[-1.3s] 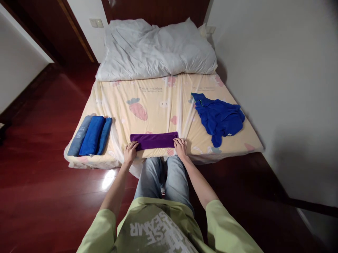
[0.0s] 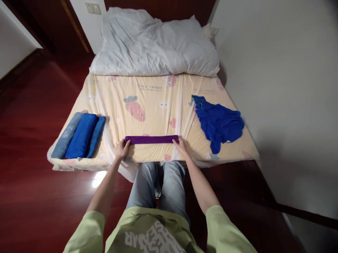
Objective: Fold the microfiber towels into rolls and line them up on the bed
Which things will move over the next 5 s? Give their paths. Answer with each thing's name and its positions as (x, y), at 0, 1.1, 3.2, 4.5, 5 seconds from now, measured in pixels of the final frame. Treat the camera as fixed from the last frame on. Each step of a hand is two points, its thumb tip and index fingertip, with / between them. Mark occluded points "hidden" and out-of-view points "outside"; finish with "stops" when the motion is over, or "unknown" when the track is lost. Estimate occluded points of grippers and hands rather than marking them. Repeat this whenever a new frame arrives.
purple microfiber towel: (152, 139) (149, 136) (62, 159) stops
left hand: (130, 140)/(129, 142) (133, 143)/(135, 137) (144, 203)/(149, 204) unknown
right hand: (173, 140)/(174, 141) (170, 143)/(167, 137) (147, 193)/(146, 198) (222, 142)/(225, 133) (226, 123)/(228, 116)

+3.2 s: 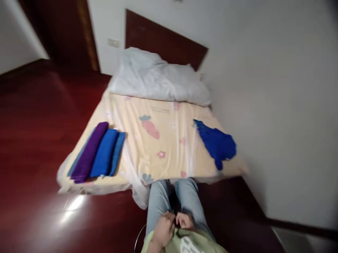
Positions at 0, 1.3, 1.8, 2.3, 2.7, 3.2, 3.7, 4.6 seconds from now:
blue microfiber towel: (218, 143) (218, 143) (219, 141) (218, 149) (192, 168) (195, 169) (168, 197) (155, 189)
right hand: (176, 215)/(175, 221) (238, 161)/(237, 153) (234, 145)/(234, 140) (225, 164)/(221, 154) (203, 235)/(196, 217) (213, 213)/(208, 198) (202, 198)/(196, 191) (229, 166)/(225, 163)

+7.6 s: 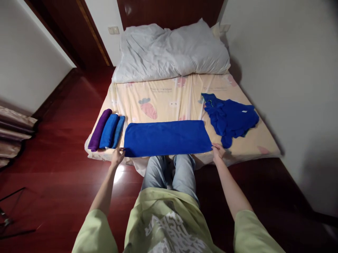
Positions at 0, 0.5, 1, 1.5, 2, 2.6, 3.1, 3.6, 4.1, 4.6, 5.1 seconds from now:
blue microfiber towel: (167, 138) (164, 137) (164, 137) (163, 132) (164, 131) (165, 130) (165, 129) (165, 129) (166, 133) stops
left hand: (125, 151)/(126, 149) (130, 127)/(131, 123) (134, 121)/(129, 121) (135, 116)/(132, 115) (143, 126)/(139, 120) (143, 129)/(138, 124) (142, 135)/(139, 130) (138, 139)/(134, 134) (152, 157)/(151, 150) (165, 175)/(166, 173) (167, 157)/(167, 155)
right hand: (211, 144)/(211, 143) (204, 125)/(203, 122) (202, 118)/(203, 117) (204, 113)/(204, 116) (191, 122)/(193, 117) (191, 125)/(194, 120) (197, 132)/(198, 127) (201, 136)/(203, 132) (193, 150)/(193, 145) (182, 175)/(178, 174) (182, 174)/(178, 173)

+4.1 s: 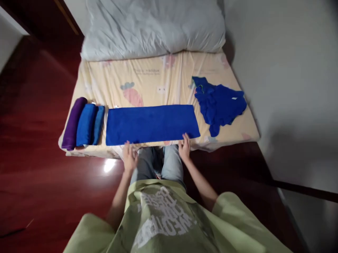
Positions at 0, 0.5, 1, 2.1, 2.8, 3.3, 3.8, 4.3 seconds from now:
left hand: (138, 154)/(137, 145) (153, 169)/(154, 168) (154, 151)/(154, 150) (154, 141)/(155, 138) (155, 140)/(156, 144) stops
right hand: (181, 142)/(181, 136) (170, 168)/(165, 167) (170, 167)/(166, 166) (170, 166)/(166, 165) (163, 121)/(159, 122) (152, 109)/(152, 107) (152, 104)/(151, 101) (152, 104)/(150, 102)

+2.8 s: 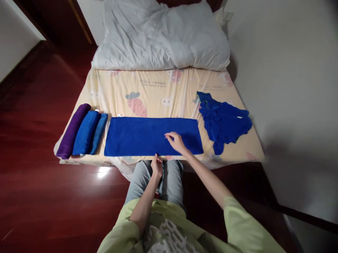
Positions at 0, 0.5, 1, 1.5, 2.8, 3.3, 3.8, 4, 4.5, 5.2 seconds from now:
blue microfiber towel: (153, 136) (154, 137) (154, 135) (154, 135) (142, 114) (154, 107) (164, 114) (163, 116) (173, 158) (156, 118)
right hand: (167, 136)/(163, 136) (156, 120)/(156, 118) (156, 116)/(156, 113) (156, 115)/(155, 114) (212, 75)/(209, 72) (281, 73)/(267, 73) (297, 103)/(282, 90) (297, 117)/(283, 100) (281, 182)/(269, 160) (204, 104)/(209, 99)

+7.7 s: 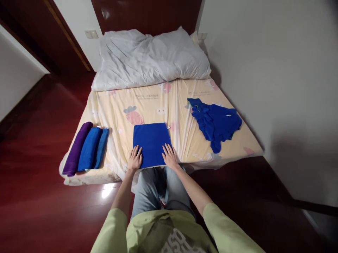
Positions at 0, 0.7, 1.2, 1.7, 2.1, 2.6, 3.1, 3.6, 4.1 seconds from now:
left hand: (142, 153)/(143, 146) (141, 156)/(141, 146) (141, 156)/(141, 147) (142, 157)/(142, 147) (144, 177)/(146, 168) (141, 186)/(140, 182) (138, 171)/(135, 163) (134, 168)/(136, 163) (133, 172)/(137, 168)
right hand: (163, 152)/(162, 145) (160, 128)/(163, 124) (161, 136)/(162, 128) (164, 146)/(165, 138) (172, 171)/(169, 161) (181, 181)/(178, 175) (178, 166)/(175, 161) (175, 162)/(171, 160) (176, 166)/(170, 164)

